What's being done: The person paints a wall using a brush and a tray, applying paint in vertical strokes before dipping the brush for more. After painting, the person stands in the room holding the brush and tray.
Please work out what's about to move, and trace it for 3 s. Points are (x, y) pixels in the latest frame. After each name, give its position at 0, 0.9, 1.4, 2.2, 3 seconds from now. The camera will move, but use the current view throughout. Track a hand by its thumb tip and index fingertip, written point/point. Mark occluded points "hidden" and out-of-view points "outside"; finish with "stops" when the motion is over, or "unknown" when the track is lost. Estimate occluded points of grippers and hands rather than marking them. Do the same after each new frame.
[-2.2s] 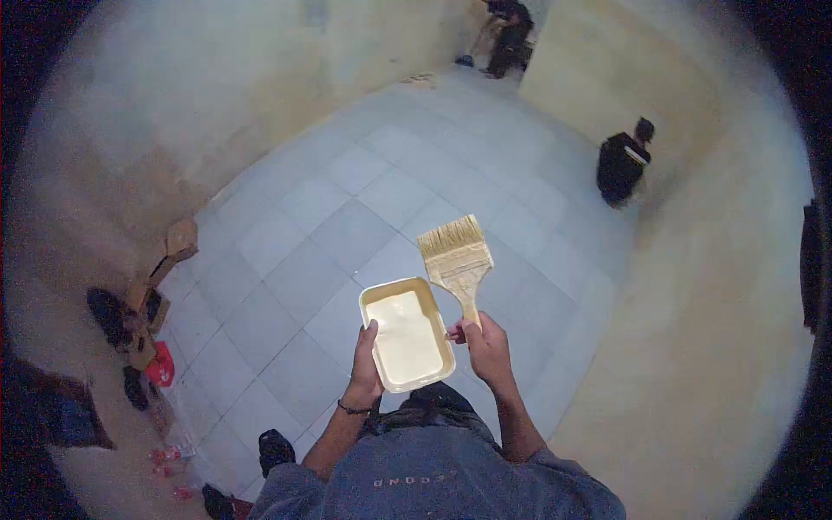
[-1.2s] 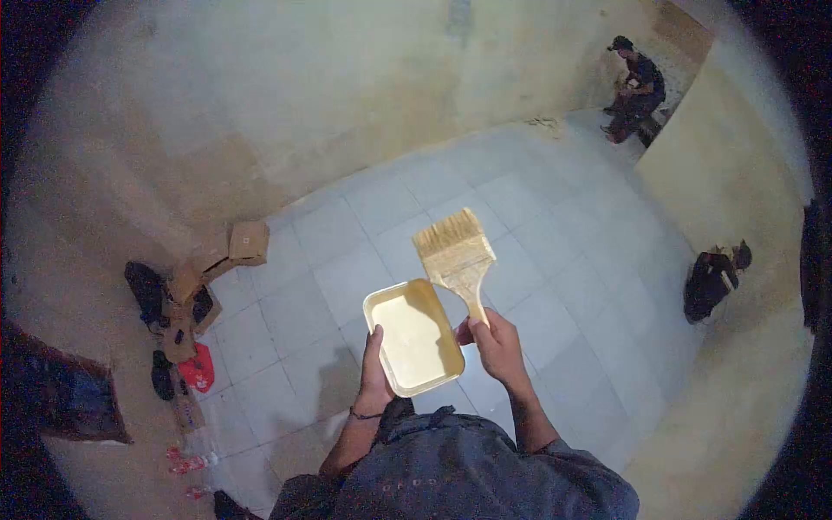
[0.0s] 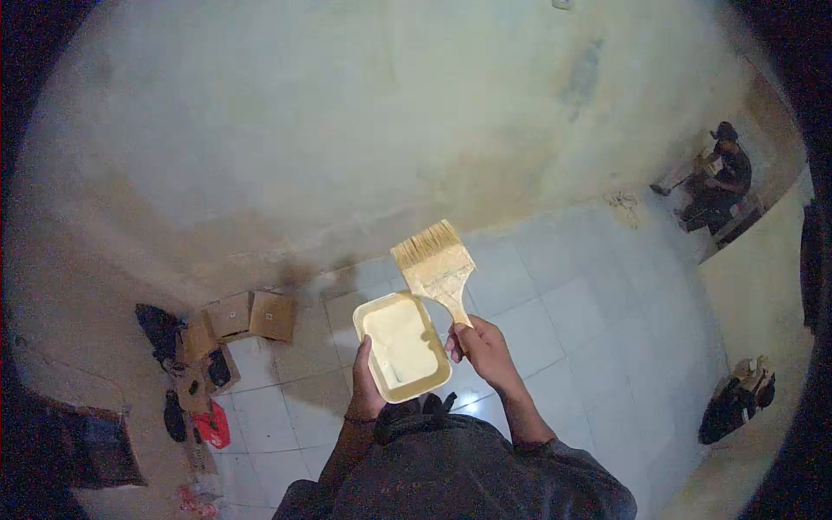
yellow plastic paint tray: (402, 346) outside hidden hidden hidden
wide paintbrush: (437, 269) (474, 366) hidden hidden hidden
left hand: (368, 338)/(392, 325) outside/(359, 505) unknown
right hand: (461, 325)/(452, 335) (485, 411)/(474, 424) unknown

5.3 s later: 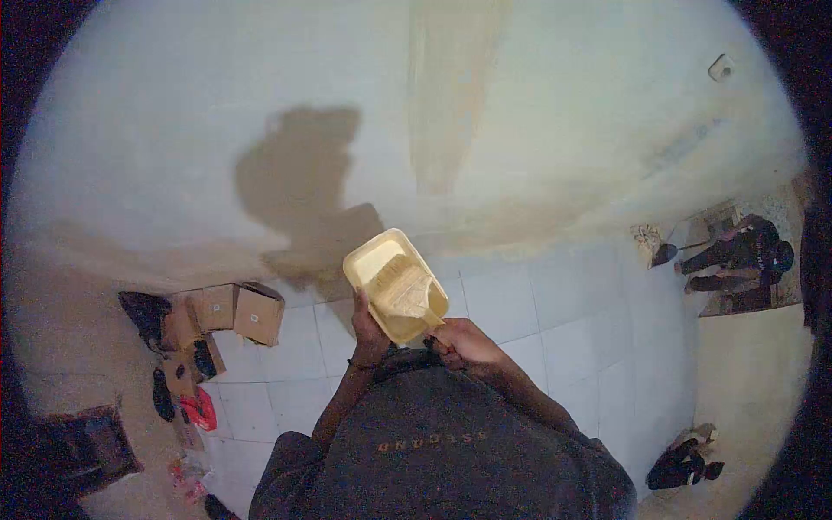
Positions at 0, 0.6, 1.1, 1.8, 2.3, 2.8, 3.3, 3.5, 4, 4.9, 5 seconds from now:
yellow plastic paint tray: (395, 286) (450, 222) (463, 191) (468, 180) (484, 171) (495, 162) (506, 166) stops
wide paintbrush: (408, 294) (452, 215) (479, 168) (509, 135) (504, 149) (509, 146) (522, 133) stops
left hand: (357, 289)/(376, 273) (416, 221)/(434, 211) (437, 182)/(448, 179) (443, 175)/(454, 168) (461, 163)/(469, 161) (475, 156)/(481, 155) (489, 154)/(493, 156) stops
right hand: (430, 330)/(430, 339) (471, 248)/(471, 253) (501, 200)/(499, 204) (537, 168)/(535, 164) (530, 173)/(531, 174) (533, 165)/(533, 167) (549, 144)/(549, 141) stops

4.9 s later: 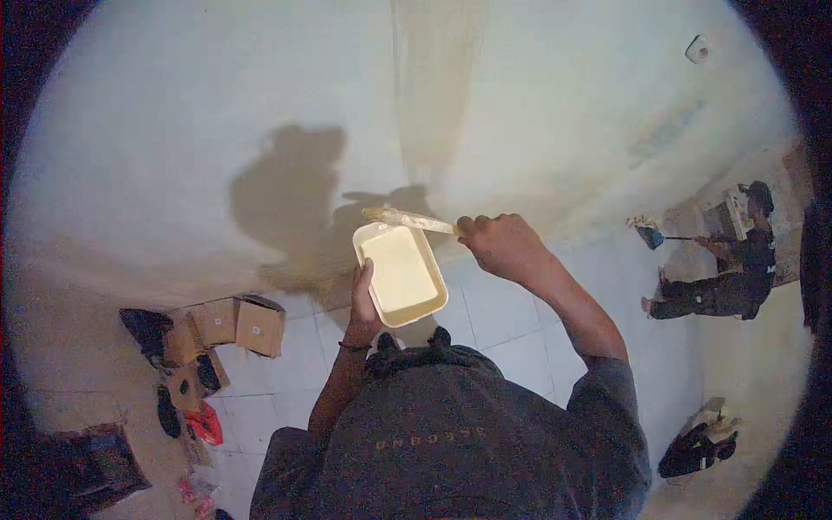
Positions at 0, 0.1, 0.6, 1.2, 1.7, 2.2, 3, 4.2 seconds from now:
yellow plastic paint tray: (400, 273) (397, 273) (384, 276) (374, 288) (383, 287) (381, 262) (404, 234) (433, 215)
wide paintbrush: (408, 220) (408, 219) (440, 187) (456, 188) (491, 108) outside (462, 225) (500, 178)
left hand: (365, 261)/(385, 250) (363, 262)/(382, 250) (350, 270)/(369, 261) (340, 284)/(360, 274) (348, 283)/(370, 273) (346, 256)/(366, 248) (371, 234)/(385, 226) (406, 205)/(419, 199)
right hand: (468, 238)/(472, 227) (466, 239)/(472, 228) (479, 221)/(487, 219) (458, 203)/(458, 208) (507, 137)/(498, 144) (537, 4)/(515, 2) (460, 239)/(462, 246) (509, 203)/(503, 207)

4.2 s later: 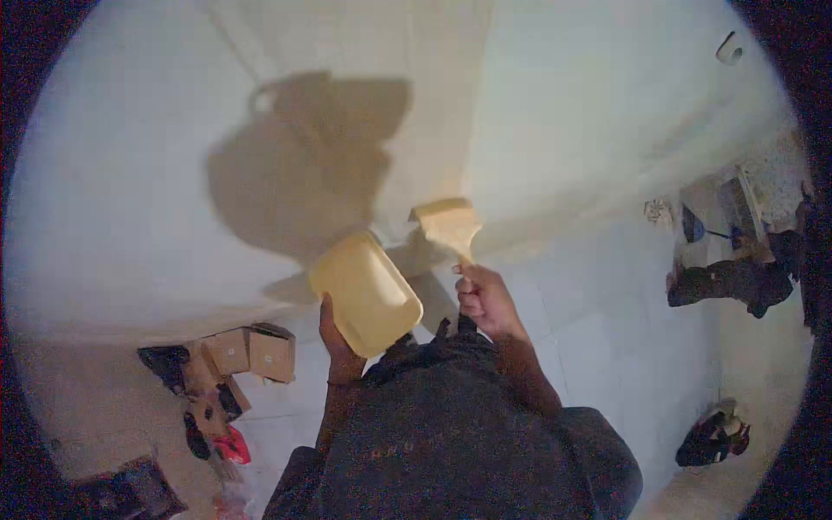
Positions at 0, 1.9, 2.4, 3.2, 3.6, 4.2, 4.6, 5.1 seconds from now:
yellow plastic paint tray: (365, 294) (392, 255) (395, 235) (367, 267) (372, 255) (366, 267) (358, 264) (353, 274)
wide paintbrush: (451, 227) (475, 235) (474, 174) outside (494, 106) (450, 231) (428, 217) (430, 149)
left hand: (327, 292)/(347, 274) (350, 256)/(369, 239) (355, 241)/(370, 225) (322, 275)/(343, 251) (330, 266)/(346, 245) (326, 282)/(345, 258) (318, 274)/(333, 255) (313, 284)/(331, 260)
right hand: (466, 263)/(458, 268) (478, 248)/(474, 253) (488, 198)/(481, 206) outside (519, 155)/(501, 165) (454, 245)/(448, 249) (429, 240)/(428, 243) (452, 184)/(440, 190)

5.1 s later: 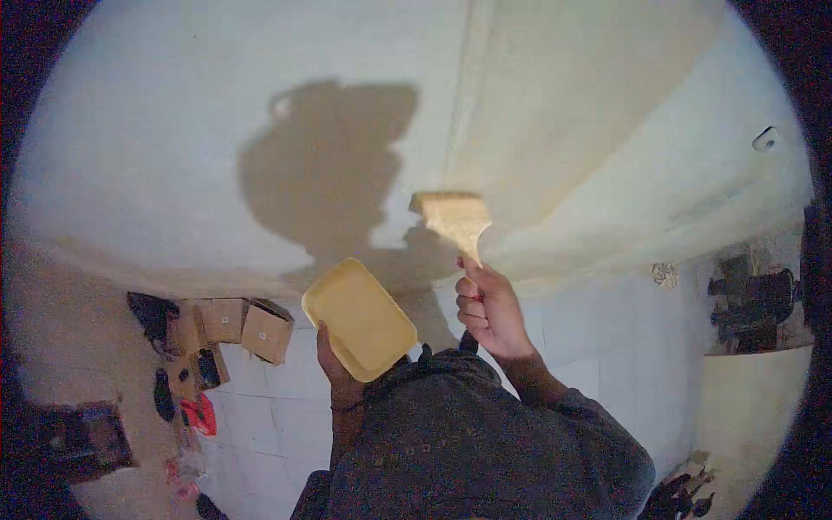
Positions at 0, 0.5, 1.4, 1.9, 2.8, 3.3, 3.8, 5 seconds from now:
yellow plastic paint tray: (360, 320) (348, 305) (380, 306) (359, 300) (351, 307) (349, 305) (347, 302) (452, 241)
wide paintbrush: (459, 222) outside (449, 256) (432, 265) (515, 71) (438, 107) (428, 272) (455, 225)
left hand: (320, 323)/(340, 301) (302, 303)/(325, 288) (343, 314)/(354, 297) (324, 302)/(338, 286) (312, 304)/(334, 292) unknown
right hand: (473, 263)/(460, 265) (570, 31)/(529, 22) (447, 296)/(442, 296) (430, 282)/(430, 286) (480, 140)/(456, 129) (442, 174)/(424, 177) (421, 301)/(420, 298) (481, 265)/(472, 280)

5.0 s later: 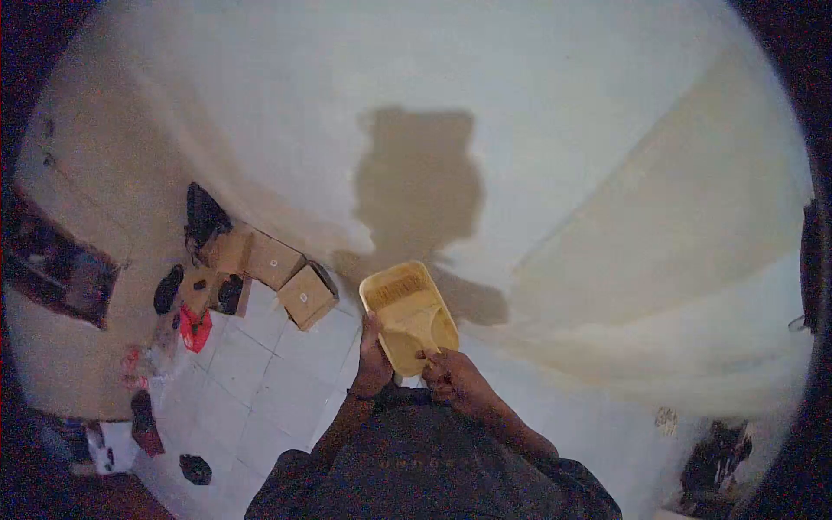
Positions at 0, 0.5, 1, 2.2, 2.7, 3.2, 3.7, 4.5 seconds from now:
yellow plastic paint tray: (410, 318) (342, 336) (307, 349) (343, 336) (344, 350) (332, 356) (334, 365) (343, 365)
wide paintbrush: (411, 309) (331, 330) (293, 346) (335, 340) (379, 345) (430, 346) (403, 355) (470, 287)
left hand: (349, 314)/(379, 301) (306, 338)/(327, 323) (276, 358)/(293, 340) (310, 329)/(335, 318) (311, 339)/(339, 332) (299, 345)/(324, 338) (300, 354)/(326, 348) (309, 351)/(336, 345)
right hand: (409, 354)/(400, 360) (354, 369)/(350, 371) (321, 375)/(325, 375) (346, 378)/(343, 374) (376, 385)/(371, 381) (423, 367)/(418, 364) (393, 411)/(384, 395) (436, 375)/(433, 336)

